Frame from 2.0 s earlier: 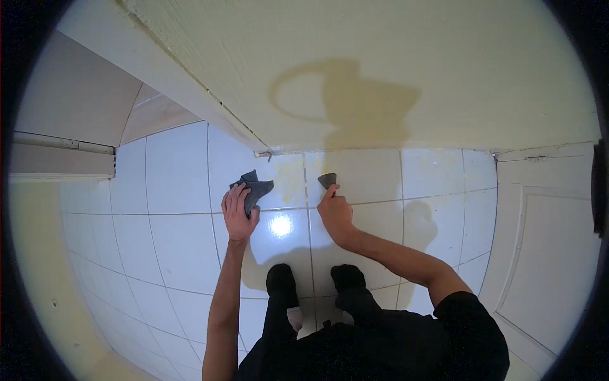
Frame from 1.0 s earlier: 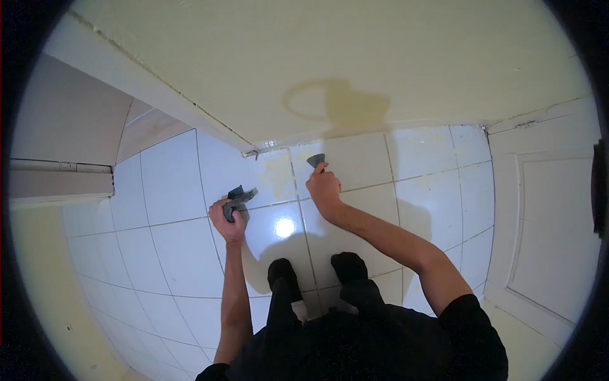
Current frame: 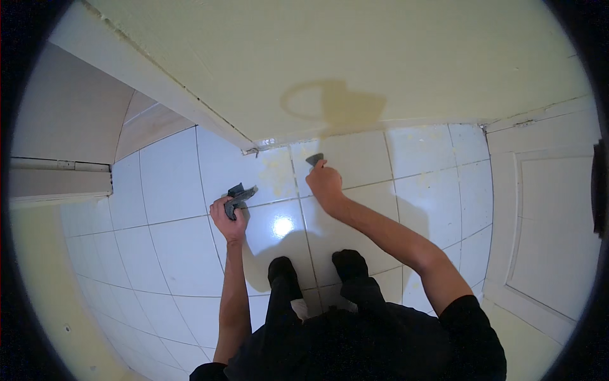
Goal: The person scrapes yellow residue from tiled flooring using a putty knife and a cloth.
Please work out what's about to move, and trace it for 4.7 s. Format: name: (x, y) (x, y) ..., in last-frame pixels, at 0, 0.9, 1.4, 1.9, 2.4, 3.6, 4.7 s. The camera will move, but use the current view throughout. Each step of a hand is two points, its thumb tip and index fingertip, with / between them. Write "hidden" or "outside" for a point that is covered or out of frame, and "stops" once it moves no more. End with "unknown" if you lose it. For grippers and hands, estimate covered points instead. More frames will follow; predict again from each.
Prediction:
metal putty knife: (317, 163) (313, 170) (307, 170) (308, 176) (302, 173) (309, 161) (312, 160)
right hand: (321, 184)/(318, 176) (320, 188)/(314, 177) (314, 191)/(310, 170) (315, 193)/(309, 182) (310, 189)/(307, 180) (316, 184)/(313, 161) (317, 179)/(314, 163)

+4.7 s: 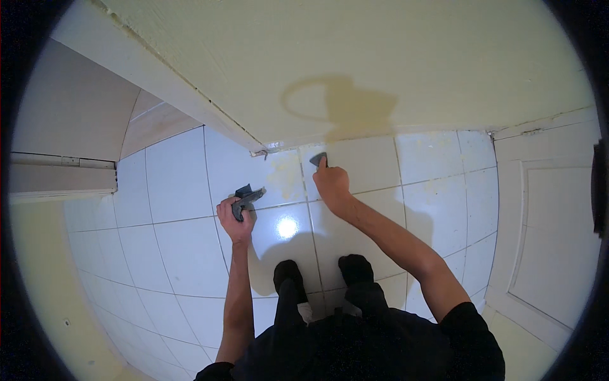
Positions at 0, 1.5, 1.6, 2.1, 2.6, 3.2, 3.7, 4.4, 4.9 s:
metal putty knife: (322, 163) (330, 174) (328, 166) (330, 164) (326, 175) (319, 184) (311, 178) (324, 167) (330, 159)
right hand: (326, 182)/(324, 166) (333, 190)/(330, 166) (332, 187)/(330, 163) (330, 182)/(332, 164) (325, 189)/(328, 171) (322, 198)/(320, 176) (322, 198)/(314, 176) (337, 182)/(337, 163) (343, 179)/(337, 156)

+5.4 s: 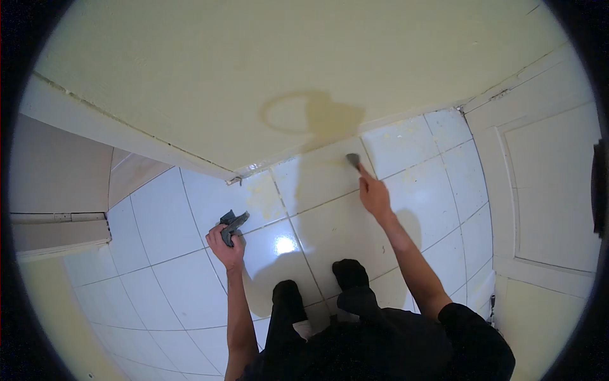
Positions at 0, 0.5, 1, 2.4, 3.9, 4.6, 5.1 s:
metal putty knife: (357, 165) (366, 163) (306, 167) (360, 148) (306, 181) (323, 177) (310, 186)
right hand: (363, 183)/(361, 164) (382, 171)/(376, 165) (325, 175)/(322, 174) (374, 157)/(376, 156) (319, 188)/(319, 188) (347, 177)/(346, 177) (329, 185)/(331, 185)

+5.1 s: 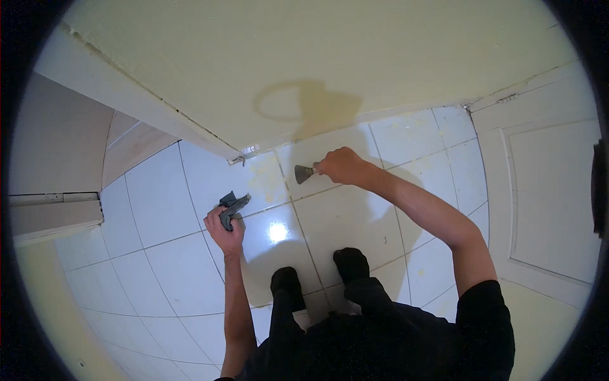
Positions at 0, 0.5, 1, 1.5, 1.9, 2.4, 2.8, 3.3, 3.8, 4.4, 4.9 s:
metal putty knife: (309, 172) (338, 146) (355, 148) (329, 149) (385, 140) (349, 137) (418, 138) (367, 139) (356, 141) (346, 136) (355, 135)
right hand: (329, 172)/(331, 173) (356, 150)/(361, 147) (372, 152)/(373, 148) (345, 149)/(351, 149) (391, 141)/(396, 138) (363, 146)/(367, 146) (422, 145)/(424, 146) (384, 154)/(380, 142) (369, 146)/(366, 141) (360, 141)/(360, 139) (358, 137)/(358, 135)

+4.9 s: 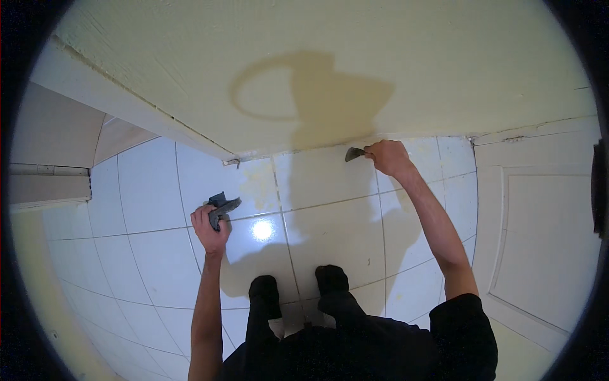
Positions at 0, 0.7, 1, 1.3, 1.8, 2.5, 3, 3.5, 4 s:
metal putty knife: (360, 152) (350, 151) (355, 151) (354, 152) (335, 154) (352, 154) (349, 150) (335, 151) (352, 152)
right hand: (362, 156)/(363, 153) (356, 160)/(354, 153) (360, 156)/(357, 150) (360, 157)/(357, 152) (348, 159)/(346, 153) (359, 158)/(358, 154) (359, 154)/(359, 151) (346, 155)/(346, 152) (355, 155)/(354, 153)

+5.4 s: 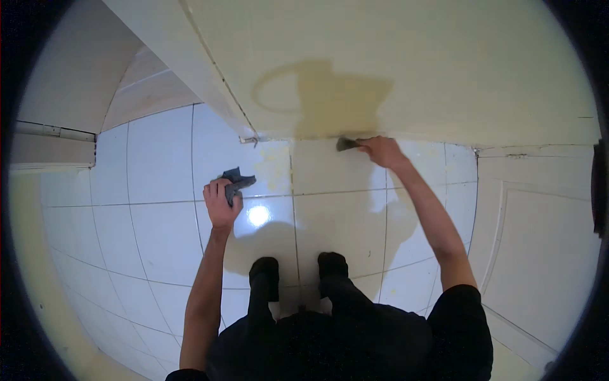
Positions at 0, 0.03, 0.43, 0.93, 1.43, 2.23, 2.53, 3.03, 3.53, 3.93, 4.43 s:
metal putty knife: (352, 144) (348, 147) (344, 147) (356, 147) (351, 148) (351, 149) (352, 147) (341, 146) (349, 148) (343, 150) (328, 149)
right hand: (360, 151)/(357, 145) (358, 150)/(355, 145) (356, 152)/(354, 147) (365, 152)/(364, 147) (361, 152)/(358, 148) (358, 154)/(356, 150) (355, 152)/(354, 147) (350, 152)/(350, 148) (356, 153)/(355, 147) (347, 154)/(345, 147) (340, 152)/(340, 147)

